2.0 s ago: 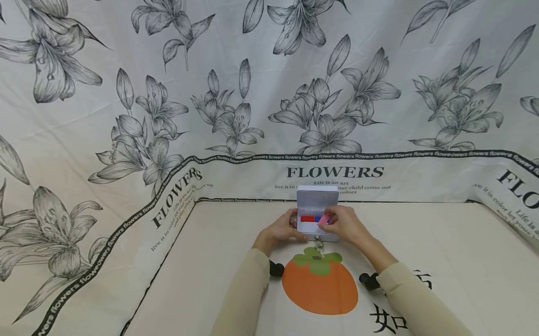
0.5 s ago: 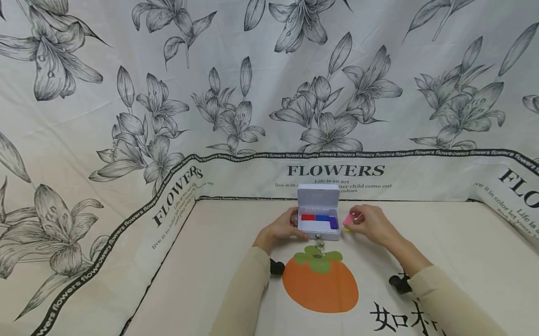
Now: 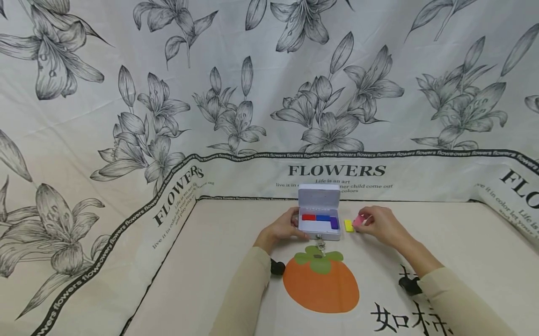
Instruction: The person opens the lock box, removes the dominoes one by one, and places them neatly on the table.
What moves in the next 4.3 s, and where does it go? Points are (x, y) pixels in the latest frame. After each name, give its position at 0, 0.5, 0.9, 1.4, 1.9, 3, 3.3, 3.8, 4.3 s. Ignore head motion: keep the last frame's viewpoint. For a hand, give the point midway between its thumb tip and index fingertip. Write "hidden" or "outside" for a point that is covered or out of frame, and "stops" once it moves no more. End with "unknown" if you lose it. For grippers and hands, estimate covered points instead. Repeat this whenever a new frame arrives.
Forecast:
pink domino: (358, 221) (367, 223) stops
right hand: (363, 223) (370, 223) (376, 225) (375, 226) (374, 225) (372, 227) (372, 227) (375, 225) (373, 223)

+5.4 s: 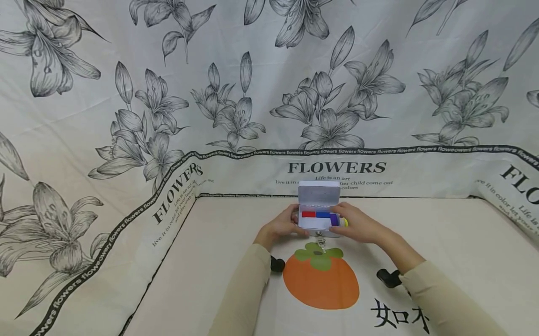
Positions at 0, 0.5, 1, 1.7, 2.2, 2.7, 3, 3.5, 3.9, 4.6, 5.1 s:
right hand: (335, 219) (322, 216) (316, 215) (317, 217) (314, 219) (312, 222) (310, 221) (310, 220) (309, 220) (313, 215) (320, 215)

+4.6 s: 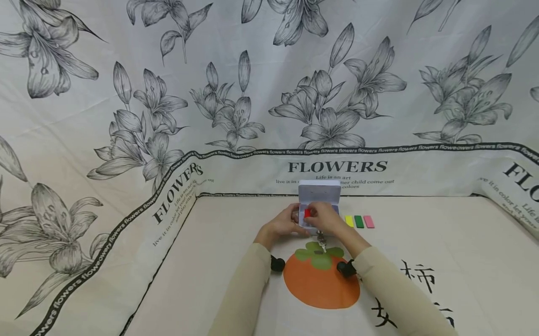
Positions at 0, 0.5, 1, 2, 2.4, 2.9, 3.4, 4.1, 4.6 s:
red domino: (307, 213) (314, 212) (324, 213) (343, 214) (352, 214) (364, 213) (379, 214) stops
right hand: (314, 215) (321, 214) (331, 216) (349, 217) (358, 217) (370, 216) (384, 217) stops

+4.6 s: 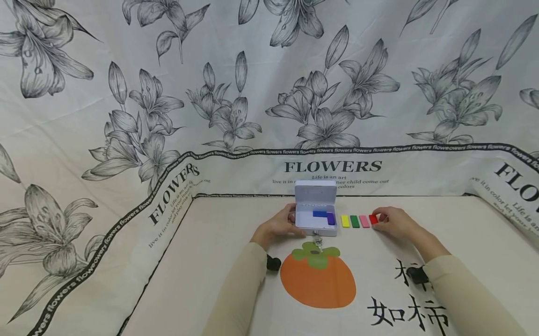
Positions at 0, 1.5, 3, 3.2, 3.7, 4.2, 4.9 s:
right hand: (379, 220) (387, 222) (342, 221) (338, 221) (327, 218) (323, 215) (322, 217)

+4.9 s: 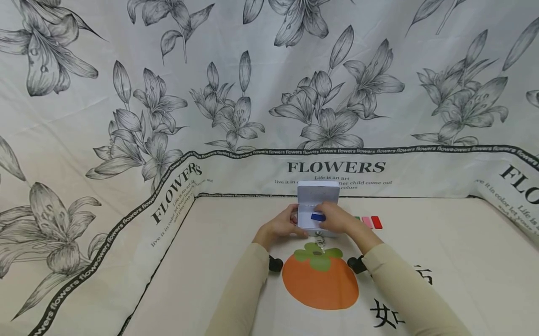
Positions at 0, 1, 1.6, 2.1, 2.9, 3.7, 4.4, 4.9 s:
blue domino: (318, 217) (314, 219) (313, 219) (312, 218) (314, 215) (326, 213) (339, 215) (357, 216)
right hand: (324, 218) (320, 220) (318, 220) (317, 222) (319, 217) (332, 215) (346, 217) (362, 219)

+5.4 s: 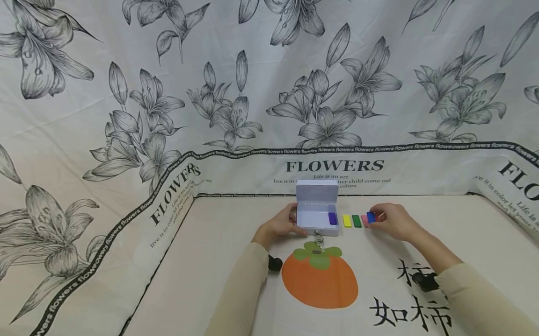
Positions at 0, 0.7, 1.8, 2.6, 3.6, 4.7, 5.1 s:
blue domino: (371, 217) (384, 217) (385, 218) (385, 218) (385, 220) (385, 220) hidden
right hand: (375, 220) (390, 220) (391, 219) (391, 219) (395, 221) (375, 218) (368, 219)

